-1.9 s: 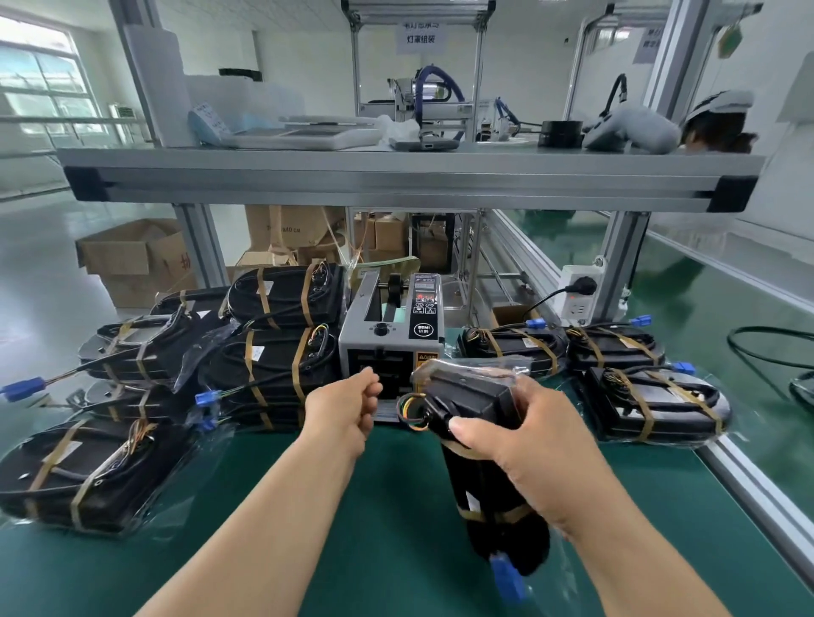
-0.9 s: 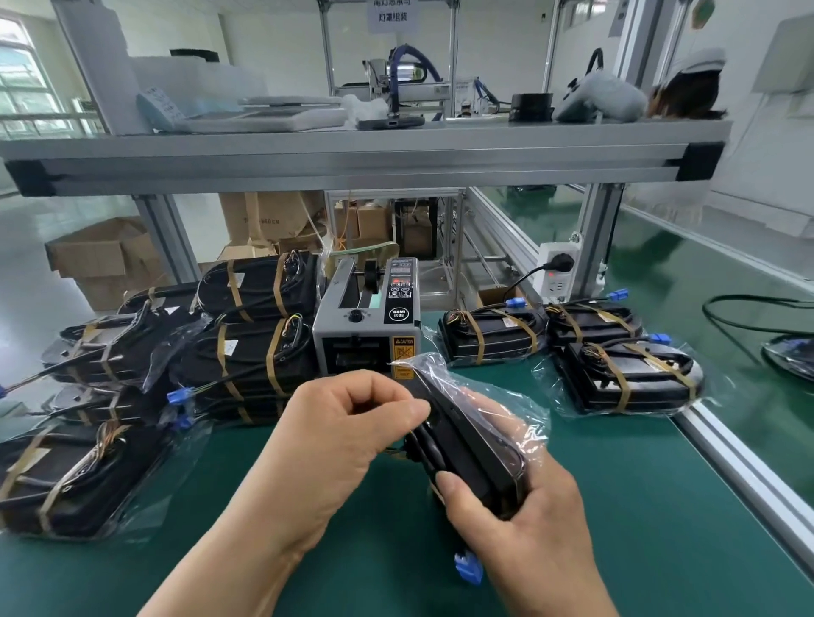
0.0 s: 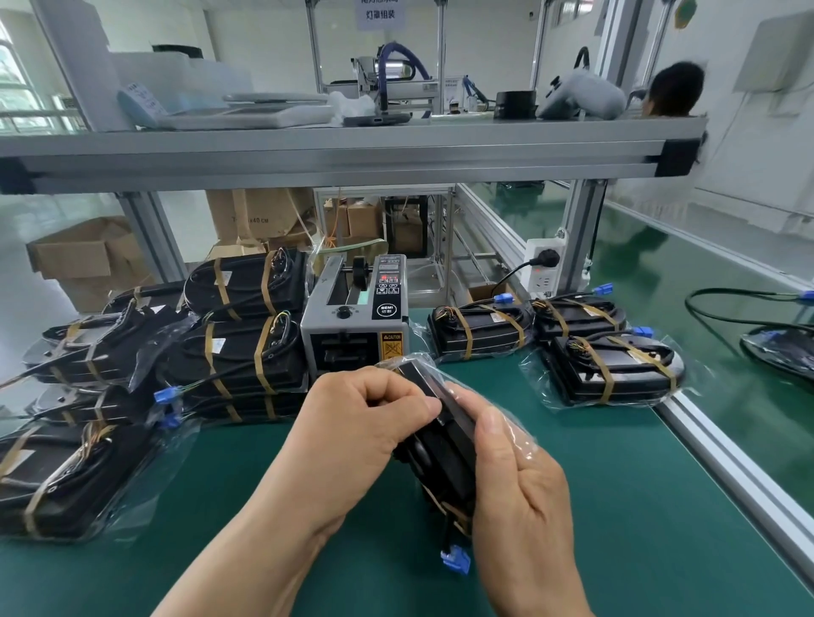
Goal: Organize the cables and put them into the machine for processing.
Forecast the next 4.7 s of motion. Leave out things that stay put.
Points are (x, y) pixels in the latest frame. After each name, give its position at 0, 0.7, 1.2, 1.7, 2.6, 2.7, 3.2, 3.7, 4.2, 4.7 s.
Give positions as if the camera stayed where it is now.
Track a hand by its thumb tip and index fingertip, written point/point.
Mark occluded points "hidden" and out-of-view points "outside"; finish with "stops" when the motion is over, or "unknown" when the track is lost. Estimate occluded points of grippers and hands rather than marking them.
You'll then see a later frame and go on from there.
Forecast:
black lamp unit with bundled cable: (448, 452) (448, 455) (445, 455) (449, 457) (415, 459) (419, 459) (416, 467) (430, 475) (422, 476) (419, 496)
left hand: (439, 403)/(432, 416) (442, 406)/(429, 419) (453, 408)/(415, 405) (458, 430)/(418, 407) (433, 454)/(427, 373) (435, 461)/(426, 373) (448, 492)/(426, 389) (333, 362)/(342, 371) (341, 348)/(337, 352) (433, 455)/(425, 470)
right hand: (490, 413)/(439, 381) (492, 419)/(442, 382) (482, 418)/(434, 383) (499, 418)/(445, 385) (419, 479)/(434, 428) (420, 469)/(444, 412) (474, 422)/(429, 413) (524, 428)/(468, 399) (504, 437)/(455, 414) (474, 437)/(437, 411)

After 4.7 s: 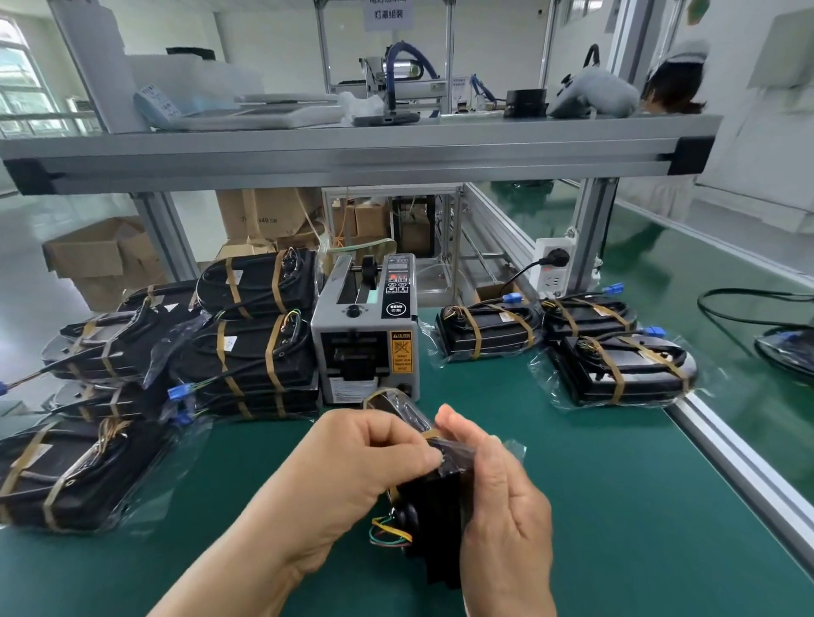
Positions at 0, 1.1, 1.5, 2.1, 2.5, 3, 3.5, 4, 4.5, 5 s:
black lamp unit with bundled cable: (430, 494) (426, 497) (427, 498) (426, 504) (421, 487) (420, 475) (426, 474) (414, 479) stops
left hand: (444, 453)/(436, 468) (438, 453)/(423, 477) (440, 457)/(423, 472) (453, 475)/(431, 448) (446, 484)/(421, 482) (442, 490)/(413, 484) (351, 354)/(358, 366) (357, 349)/(354, 353) (379, 374)/(373, 382) (403, 391)/(395, 400)
right hand: (485, 436)/(447, 409) (475, 439)/(436, 415) (475, 446)/(437, 416) (479, 446)/(441, 421) (402, 380)/(414, 368) (385, 378)/(400, 381) (414, 371)/(427, 394) (402, 374)/(414, 395) (407, 379)/(422, 400) (406, 381)/(423, 404)

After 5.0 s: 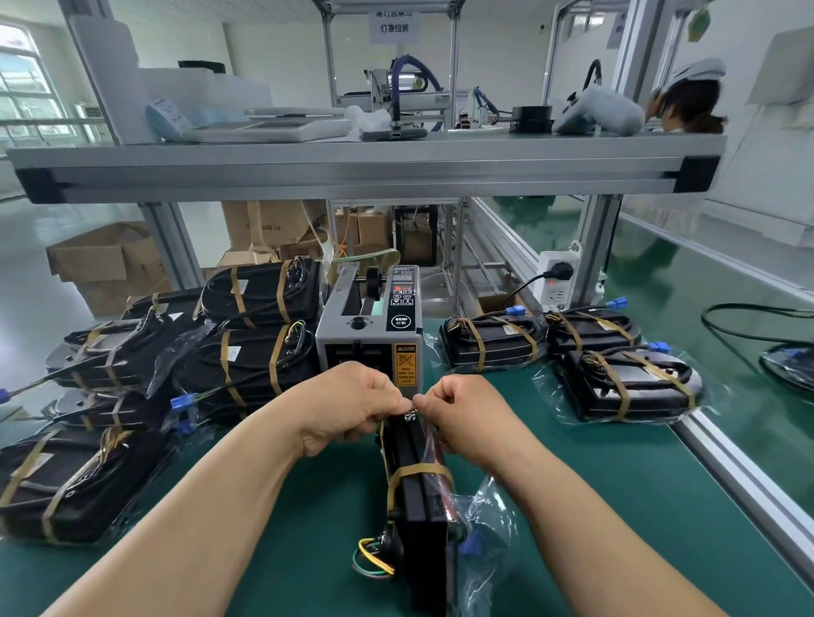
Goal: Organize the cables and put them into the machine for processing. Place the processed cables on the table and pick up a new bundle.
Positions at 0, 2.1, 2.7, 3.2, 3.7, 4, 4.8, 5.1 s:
black lamp unit with bundled cable: (420, 499) (426, 492) (193, 474) (32, 414) (80, 441) stops
left hand: (407, 406)/(400, 415) (423, 401)/(394, 394) (86, 435)/(120, 425) outside outside/(2, 431) (53, 423)/(36, 415) (478, 325)/(459, 308) (477, 337)/(463, 336)
right hand: (411, 395)/(428, 419) (387, 551)/(435, 471) (240, 426)/(239, 422) (44, 410)/(107, 352) (101, 431)/(155, 383) (225, 416)/(228, 401) (523, 371)/(530, 351) (531, 377)/(530, 375)

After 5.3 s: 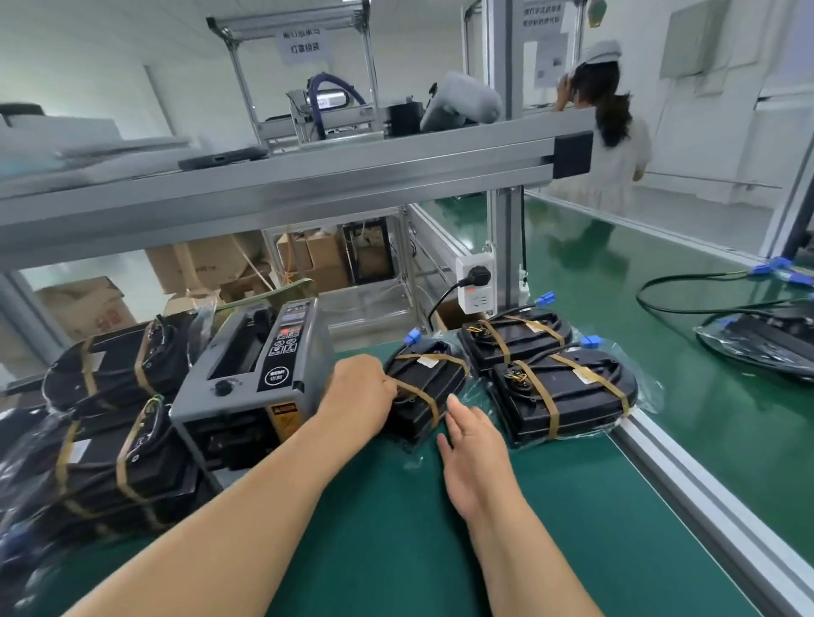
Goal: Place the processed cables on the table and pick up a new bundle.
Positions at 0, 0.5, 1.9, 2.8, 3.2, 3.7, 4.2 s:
black lamp unit with bundled cable: (420, 388) (363, 525) outside outside outside outside outside
left hand: (385, 380)/(376, 397) (291, 614)/outside (134, 580)/(154, 598) (230, 433)/(233, 446) (224, 435)/(213, 445) (214, 550)/(192, 587) (243, 541)/(214, 586)
right hand: (441, 402)/(448, 398) (362, 465)/(378, 449) outside outside/(260, 506) outside/(255, 511) outside/(195, 564) outside/(229, 569)

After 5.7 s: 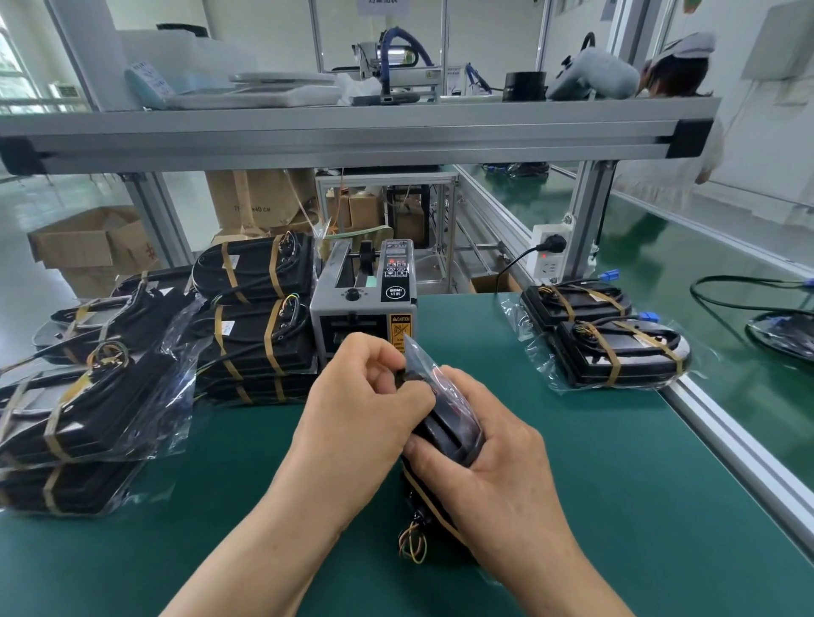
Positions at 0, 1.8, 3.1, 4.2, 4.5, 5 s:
black lamp unit with bundled cable: (439, 461) (428, 457) (449, 457) stops
left hand: (424, 388)/(417, 354) (349, 336)/(352, 342) (443, 456)/(433, 465) (449, 448)/(438, 459) (448, 426)/(435, 448) (446, 450)/(437, 441)
right hand: (400, 442)/(413, 393) (492, 458)/(466, 424) (517, 464)/(476, 435) (515, 464)/(474, 438) (514, 460)/(473, 437) (492, 479)/(472, 441)

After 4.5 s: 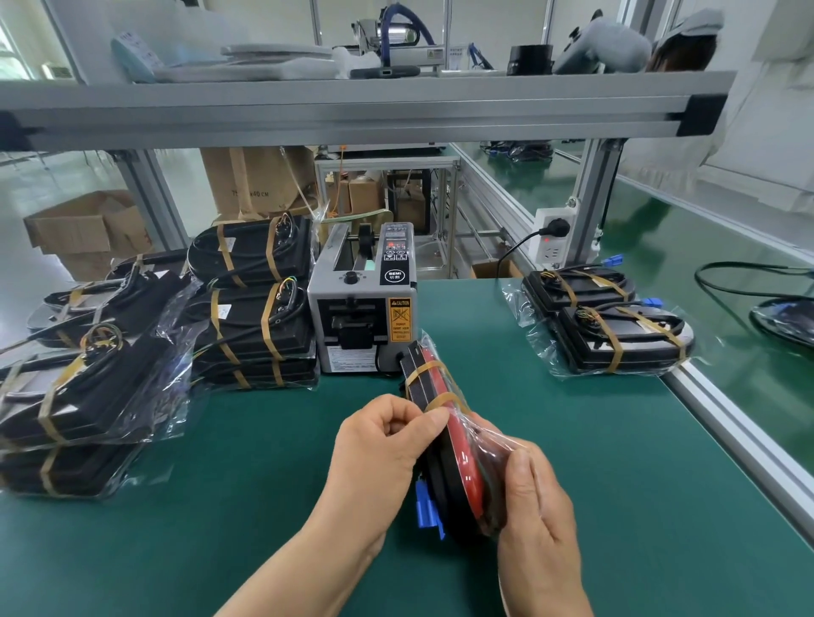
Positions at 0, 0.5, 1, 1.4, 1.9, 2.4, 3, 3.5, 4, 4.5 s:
black lamp unit with bundled cable: (452, 440) (454, 440) (468, 445) (446, 449) (450, 445) (452, 456) (452, 454) (454, 456) (456, 454) (482, 459)
left hand: (448, 411)/(434, 432) (445, 434)/(436, 426) (430, 391)/(423, 409) (349, 316)/(350, 327) (359, 317)/(352, 324) (413, 356)/(403, 363) (414, 354)/(401, 360) (417, 350)/(413, 360) (411, 355)/(413, 357) (413, 348)/(443, 349)
right hand: (514, 444)/(472, 421) (491, 464)/(472, 425) (403, 396)/(425, 344) (410, 398)/(401, 371) (408, 396)/(400, 370) (409, 401)/(401, 370) (410, 400)/(404, 371) (406, 397)/(404, 368) (403, 394)/(409, 359) (404, 382)/(442, 401)

